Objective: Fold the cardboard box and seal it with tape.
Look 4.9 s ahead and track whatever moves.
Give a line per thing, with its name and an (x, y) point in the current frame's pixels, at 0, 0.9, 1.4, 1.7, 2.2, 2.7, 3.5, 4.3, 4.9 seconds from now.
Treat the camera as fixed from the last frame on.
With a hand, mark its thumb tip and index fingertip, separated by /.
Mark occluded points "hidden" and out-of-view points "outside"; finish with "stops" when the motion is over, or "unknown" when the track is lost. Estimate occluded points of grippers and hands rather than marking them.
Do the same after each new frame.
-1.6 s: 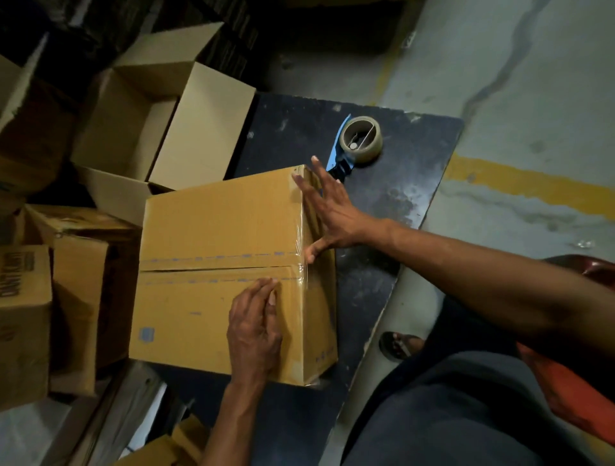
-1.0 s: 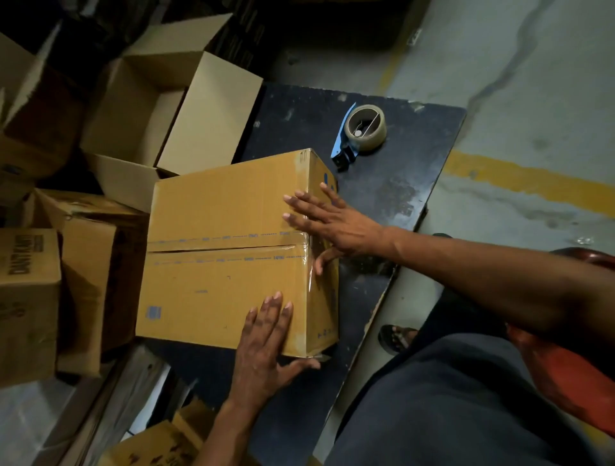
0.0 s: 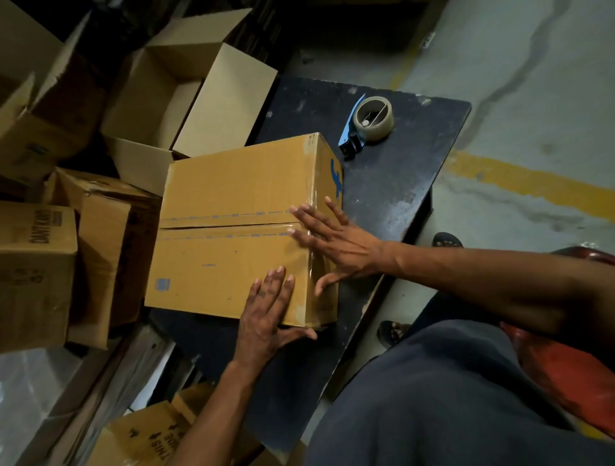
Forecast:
yellow-brown cardboard box with taped seam: (246, 231) (245, 229) (248, 228) (247, 229) (246, 232) (243, 234) (242, 237) (264, 246) (245, 323)
left hand: (315, 328)/(287, 275) (314, 326)/(286, 275) (323, 309)/(288, 272) (325, 304)/(293, 273) (314, 323)/(294, 281) (309, 313)/(295, 282) (311, 239)/(298, 231) (228, 276)/(202, 301) (215, 262)/(189, 264)
right hand: (313, 287)/(291, 221) (319, 310)/(281, 259) (331, 296)/(289, 258) (326, 316)/(287, 257) (314, 316)/(287, 262) (309, 309)/(289, 262) (310, 210)/(289, 191) (259, 174)/(254, 154) (244, 233)/(248, 223)

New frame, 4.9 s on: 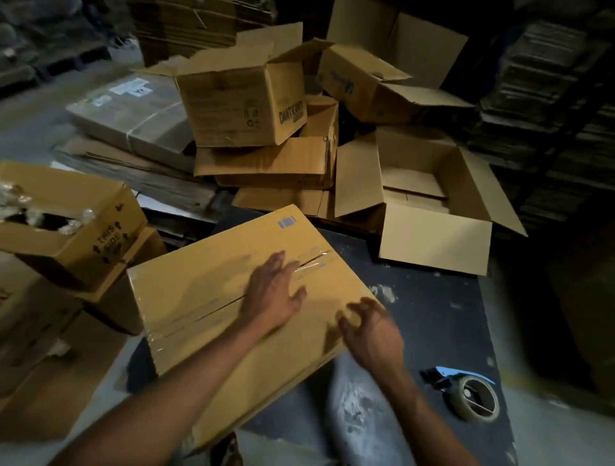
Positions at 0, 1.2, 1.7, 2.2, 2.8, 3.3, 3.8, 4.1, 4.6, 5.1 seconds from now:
yellow-brown cardboard box with taped seam: (245, 312) (265, 291) (317, 283) (311, 281) (319, 281) (328, 274) stops
blue tape dispenser with tape roll: (466, 394) (466, 394) (466, 394) (459, 394) (401, 387) (280, 352) (299, 348) (291, 349) stops
left hand: (305, 288)/(296, 261) (335, 397)/(314, 344) (345, 370)/(347, 315) (371, 359)/(359, 326) (373, 350)/(390, 379) (239, 342)/(244, 344) (218, 341)/(213, 348) (215, 344)/(210, 349) (231, 347)/(234, 356) (221, 338)/(216, 362)
right hand: (339, 314)/(347, 311) (362, 294)/(377, 283) (413, 336)/(418, 338) (468, 395)/(461, 378) (427, 420)/(416, 372) (292, 378)/(268, 334) (310, 363)/(282, 331) (299, 358)/(273, 331) (296, 359)/(271, 335) (303, 358)/(271, 334)

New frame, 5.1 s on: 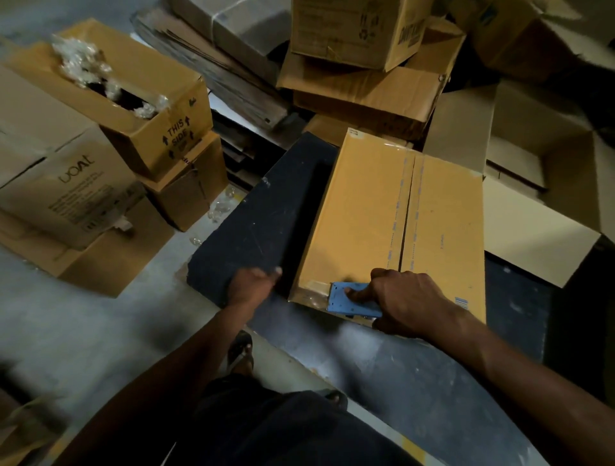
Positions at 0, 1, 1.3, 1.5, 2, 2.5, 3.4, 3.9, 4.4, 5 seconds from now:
yellow-brown cardboard box with taped seam: (399, 229) (395, 241) (396, 241) (390, 239) (387, 239) (386, 240) (402, 249) (414, 240) (429, 249) (394, 241)
blue tape dispenser with tape roll: (354, 301) (457, 338) (458, 339) (458, 341) (508, 360) (507, 359) (516, 366) (506, 382) (483, 389) (497, 381)
left hand: (283, 265)/(273, 285) (318, 294)/(328, 278) (351, 323)/(351, 288) (419, 366)/(422, 318) (411, 357)/(418, 313) (462, 385)/(461, 333) (490, 384)/(488, 332) (494, 379)/(481, 341) (529, 379)/(497, 351) (495, 335)/(487, 330)
right hand: (370, 314)/(342, 280) (488, 353)/(450, 324) (493, 356)/(456, 326) (497, 365)/(464, 328) (554, 387)/(510, 347) (549, 389)/(516, 349) (560, 381)/(525, 349) (522, 374)/(519, 369) (513, 392)/(486, 371) (500, 385)/(508, 348)

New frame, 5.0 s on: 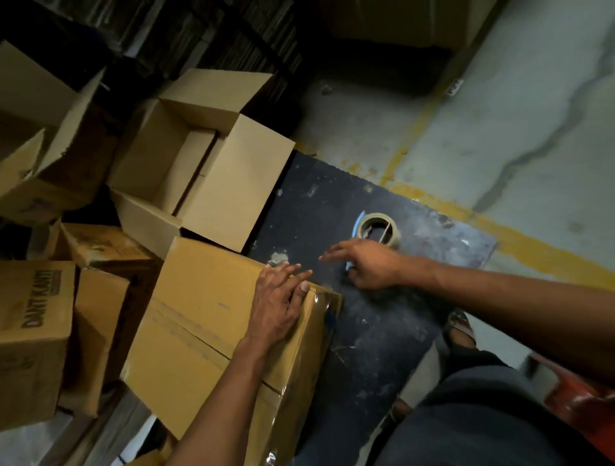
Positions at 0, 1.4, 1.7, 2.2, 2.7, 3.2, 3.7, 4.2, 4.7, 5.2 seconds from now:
yellow-brown cardboard box with taped seam: (231, 341) (225, 354) (225, 345) (236, 341) (223, 349) (216, 359) (203, 364) (205, 367) stops
left hand: (303, 280)/(307, 271) (299, 279)/(307, 277) (300, 264)/(304, 270) (290, 246)/(294, 260) (272, 275)/(279, 271) (267, 350)/(269, 329) (267, 408)/(264, 367) outside/(258, 424) (281, 450)/(261, 411) (280, 454)/(261, 413)
right hand: (355, 273)/(322, 256) (317, 296)/(316, 281) (329, 282)/(328, 275) (310, 271)/(309, 256) (306, 304)/(312, 252) (294, 340)/(309, 261) (291, 365)/(293, 296) (279, 418)/(263, 360) (284, 425)/(264, 353) (271, 429)/(264, 354)

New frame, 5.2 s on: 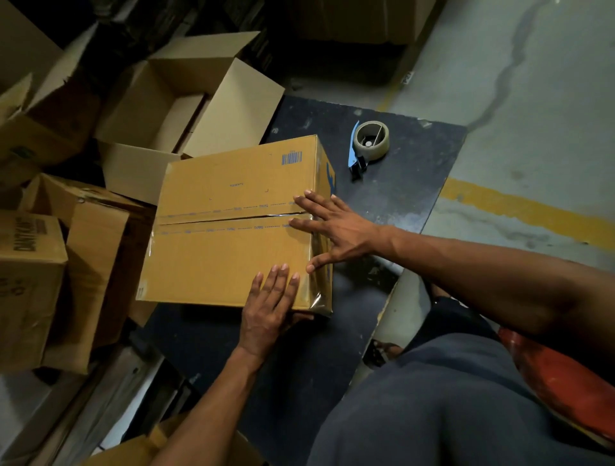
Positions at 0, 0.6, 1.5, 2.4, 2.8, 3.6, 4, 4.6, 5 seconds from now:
yellow-brown cardboard box with taped seam: (240, 227) (239, 228) (241, 225) (246, 223) (251, 220) (249, 221) (249, 221) (244, 230) (242, 235)
left hand: (310, 310)/(291, 272) (314, 310)/(291, 272) (315, 308)/(291, 272) (315, 301)/(287, 269) (316, 298)/(288, 273) (310, 298)/(290, 272) (318, 305)/(290, 273) (278, 272)/(268, 262) (204, 264)/(171, 295)
right hand: (307, 266)/(291, 217) (309, 288)/(284, 224) (317, 296)/(289, 229) (338, 308)/(315, 235) (316, 288)/(333, 236) (323, 286)/(332, 254) (318, 292)/(330, 254) (317, 234)/(317, 227) (243, 157)/(240, 123)

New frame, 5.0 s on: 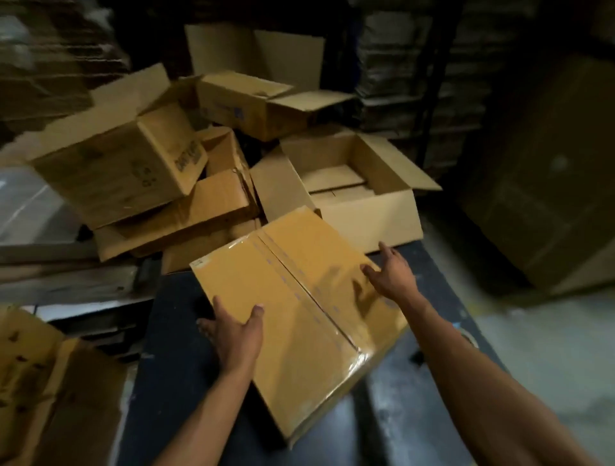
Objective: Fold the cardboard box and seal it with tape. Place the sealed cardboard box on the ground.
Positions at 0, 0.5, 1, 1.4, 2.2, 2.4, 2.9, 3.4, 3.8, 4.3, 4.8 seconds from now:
yellow-brown cardboard box with taped seam: (300, 309) (301, 313) (342, 251) (541, 251) outside outside outside outside outside outside hidden
left hand: (260, 306)/(217, 297) (249, 303)/(221, 308) (295, 238)/(269, 229) (502, 213)/(485, 213) outside outside outside outside outside (575, 290)/(583, 290) (371, 229)/(374, 228)
right hand: (361, 266)/(382, 243) (334, 255)/(349, 245) (416, 213)/(421, 206) outside outside outside outside outside outside outside (418, 225)/(412, 224)

